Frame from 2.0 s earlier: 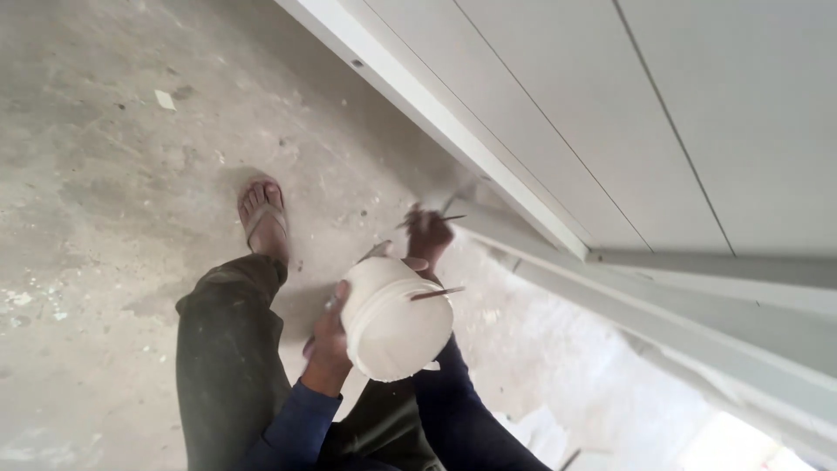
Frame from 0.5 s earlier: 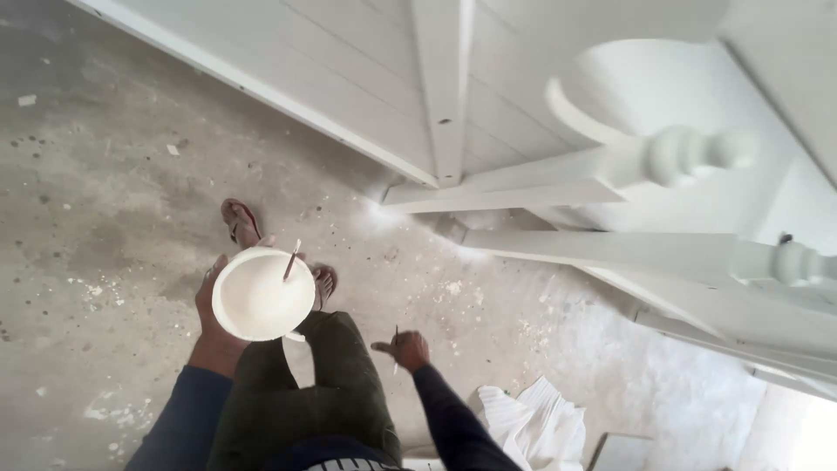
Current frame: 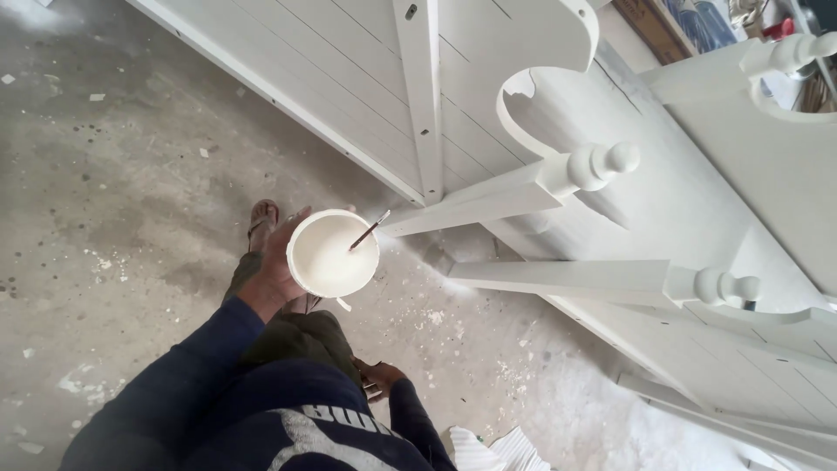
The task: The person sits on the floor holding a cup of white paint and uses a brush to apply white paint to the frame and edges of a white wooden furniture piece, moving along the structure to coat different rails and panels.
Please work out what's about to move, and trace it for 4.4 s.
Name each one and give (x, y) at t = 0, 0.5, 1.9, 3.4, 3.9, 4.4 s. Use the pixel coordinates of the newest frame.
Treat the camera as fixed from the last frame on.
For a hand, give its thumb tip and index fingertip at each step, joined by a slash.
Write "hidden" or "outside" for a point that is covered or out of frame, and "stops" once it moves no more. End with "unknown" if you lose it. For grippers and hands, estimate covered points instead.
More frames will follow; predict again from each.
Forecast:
white plastic paint cup: (333, 254) (322, 243) (366, 223) (396, 241) (367, 220) (359, 216)
thin red-handled paintbrush: hidden hidden hidden (433, 267) (403, 269) (367, 259)
spare red-handled paintbrush: (369, 232) (361, 221) (400, 228) (434, 247) (405, 230) (386, 227)
left hand: (306, 206)/(350, 212) (298, 192)/(340, 204) (380, 170)/(412, 210) (402, 189)/(416, 213) (376, 170)/(391, 201) (369, 178)/(382, 204)
right hand: (352, 357)/(359, 380) (361, 364)/(361, 374) (313, 358)/(313, 357) (431, 274)/(438, 263) (397, 271)/(409, 266) (373, 268)/(375, 265)

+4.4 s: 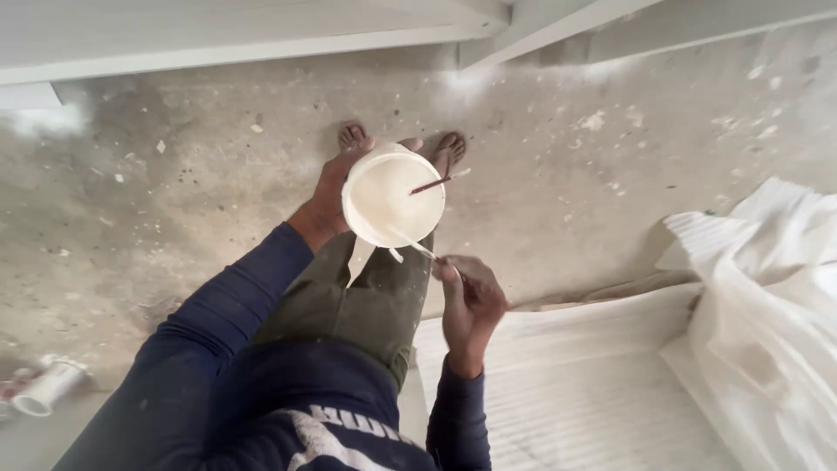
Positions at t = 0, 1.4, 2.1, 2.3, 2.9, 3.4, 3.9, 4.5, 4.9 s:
white plastic paint cup: (394, 198) (318, 166) (323, 162) (322, 162) (318, 162) (316, 161) stops
thin red-handled paintbrush: (435, 259) (423, 58) (426, 55) (424, 55) (418, 65) stops
spare red-handled paintbrush: (437, 183) (344, 148) (350, 145) (349, 145) (346, 145) (344, 143) stops
left hand: (367, 140)/(412, 149) (289, 115)/(346, 114) (294, 110)/(351, 110) (293, 107)/(351, 109) (292, 107)/(350, 106) (292, 106)/(349, 105) (292, 102)/(349, 101) stops
right hand: (450, 267)/(451, 262) (427, 80)/(433, 65) (423, 76)/(431, 67) (422, 75)/(429, 69) (407, 68)/(418, 65) (409, 69)/(419, 65) (413, 73)/(429, 65) (413, 73)/(427, 65) (407, 65)/(422, 58)

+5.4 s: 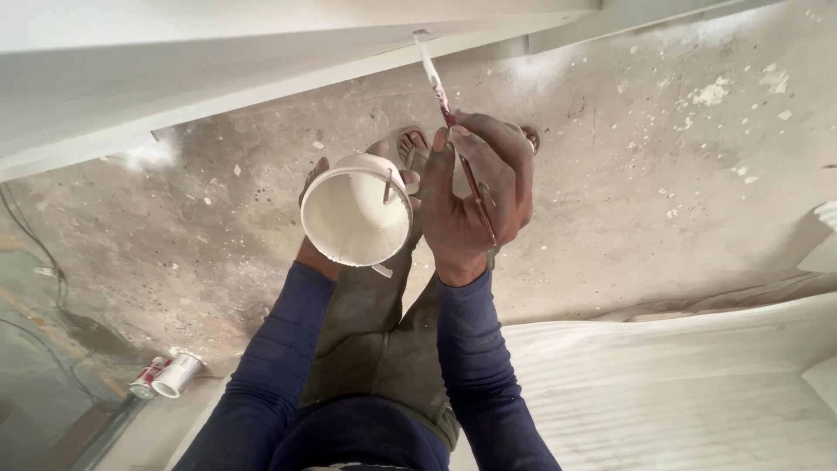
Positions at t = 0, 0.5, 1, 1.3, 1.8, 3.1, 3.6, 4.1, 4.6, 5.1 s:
white plastic paint cup: (356, 212) (340, 216) (328, 221) (330, 221) (332, 224) (667, 341) (614, 406) (465, 386) (416, 380) (341, 447)
thin red-handled paintbrush: (455, 137) (429, 136) (425, 125) (421, 119) (433, 169) (591, 303) (694, 278) (812, 332) hidden hidden
spare red-handled paintbrush: (388, 187) (371, 188) (357, 192) (359, 192) (359, 201) (757, 347) (736, 413) (583, 408) (573, 391) hidden
left hand: (319, 158)/(385, 143) (294, 162)/(360, 147) (281, 173)/(345, 152) (283, 173)/(348, 153) (293, 172)/(360, 156) (661, 253)/(704, 292) (546, 318)/(623, 330) (375, 268)/(533, 263) (199, 252)/(429, 190) outside/(267, 155)
right hand: (443, 135)/(460, 134) (423, 119)/(432, 135) (423, 122)/(425, 148) (421, 113)/(421, 141) (429, 164)/(443, 184) (580, 295)/(581, 285) (689, 275)/(680, 266) unknown

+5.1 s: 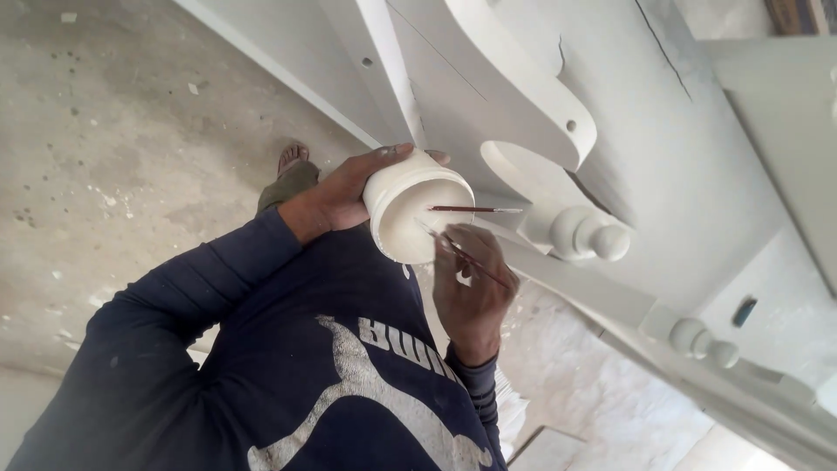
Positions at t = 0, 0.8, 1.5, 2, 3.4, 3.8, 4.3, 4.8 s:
white plastic paint cup: (418, 208) (369, 151) (411, 170) (447, 165) (389, 141) (387, 138) (379, 129) (378, 130)
thin red-handled paintbrush: (463, 255) (412, 241) (535, 226) (617, 219) (712, 115) (688, 124) (648, 119) (652, 115)
spare red-handled paintbrush: (471, 209) (428, 148) (475, 159) (514, 151) (456, 129) (454, 126) (447, 116) (447, 118)
left hand: (405, 141)/(442, 162) (354, 73)/(392, 101) (384, 95)/(401, 116) (424, 89)/(442, 110) (362, 57)/(419, 84) (358, 52)/(418, 82) (347, 42)/(413, 73) (349, 45)/(408, 72)
right hand: (442, 240)/(453, 232) (401, 227)/(406, 223) (551, 225)/(536, 217) (626, 223)/(634, 203) (664, 115)/(725, 96) (636, 120)/(688, 87) (603, 110)/(637, 79) (609, 106)/(645, 72)

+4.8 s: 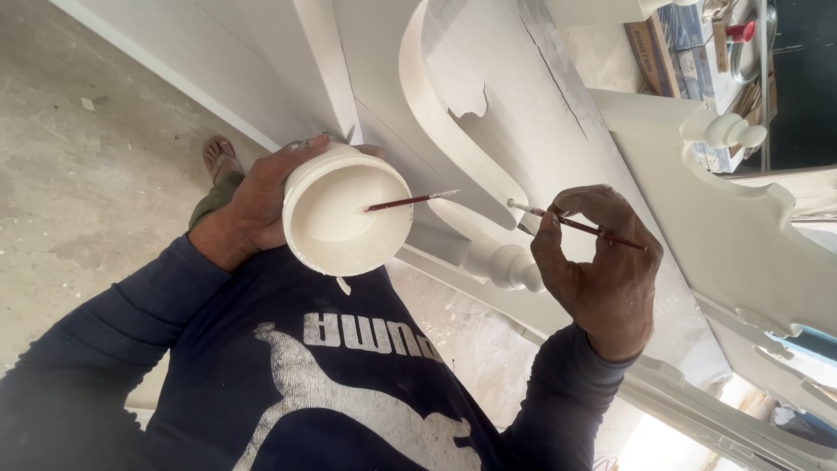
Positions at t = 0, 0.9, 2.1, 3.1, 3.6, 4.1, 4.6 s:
white plastic paint cup: (347, 211) (352, 216) (361, 227) (370, 231) (362, 231) (368, 234) (370, 230)
thin red-handled paintbrush: (577, 225) (593, 227) (606, 221) (599, 225) (598, 228) (596, 227) (656, 248)
spare red-handled paintbrush: (409, 200) (411, 203) (412, 210) (419, 210) (411, 208) (416, 213) (423, 212)
left hand: (319, 138)/(371, 156) (326, 142)/(379, 161) (338, 156)/(384, 177) (353, 165)/(399, 174) (343, 163)/(397, 174) (354, 165)/(405, 177) (350, 163)/(393, 173)
right hand: (545, 211)/(572, 197) (557, 209)/(588, 202) (567, 211)/(607, 191) (560, 210)/(601, 193) (556, 213)/(598, 198) (556, 213)/(598, 198) (633, 277)/(640, 256)

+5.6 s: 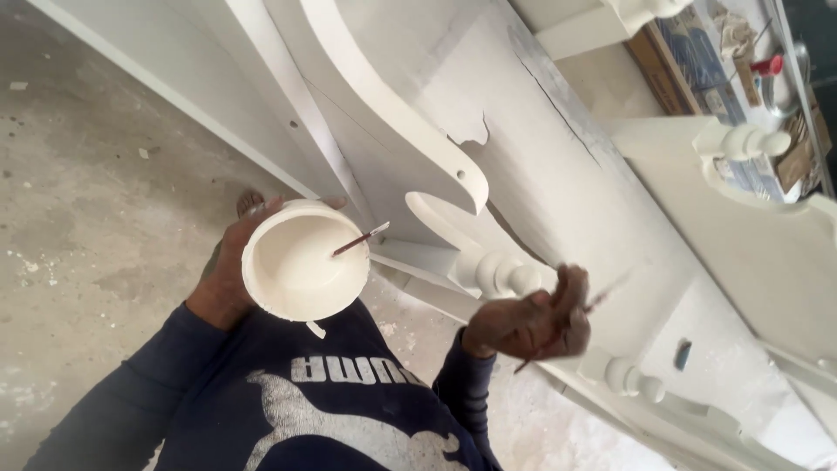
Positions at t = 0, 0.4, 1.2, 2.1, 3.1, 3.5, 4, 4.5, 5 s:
white plastic paint cup: (306, 260) (316, 327) outside outside outside outside outside outside outside
thin red-handled paintbrush: (575, 315) (491, 418) hidden outside outside outside outside outside outside
spare red-handled paintbrush: (358, 241) (371, 321) outside outside outside outside outside outside outside
left hand: (281, 207)/(332, 209) (312, 314)/(344, 281) (361, 421)/(372, 443) outside outside outside outside/(632, 468) (624, 459)/(629, 457) (616, 453)/(621, 452)
right hand: (550, 299)/(581, 309) (480, 400)/(489, 405) outside outside outside outside outside outside outside

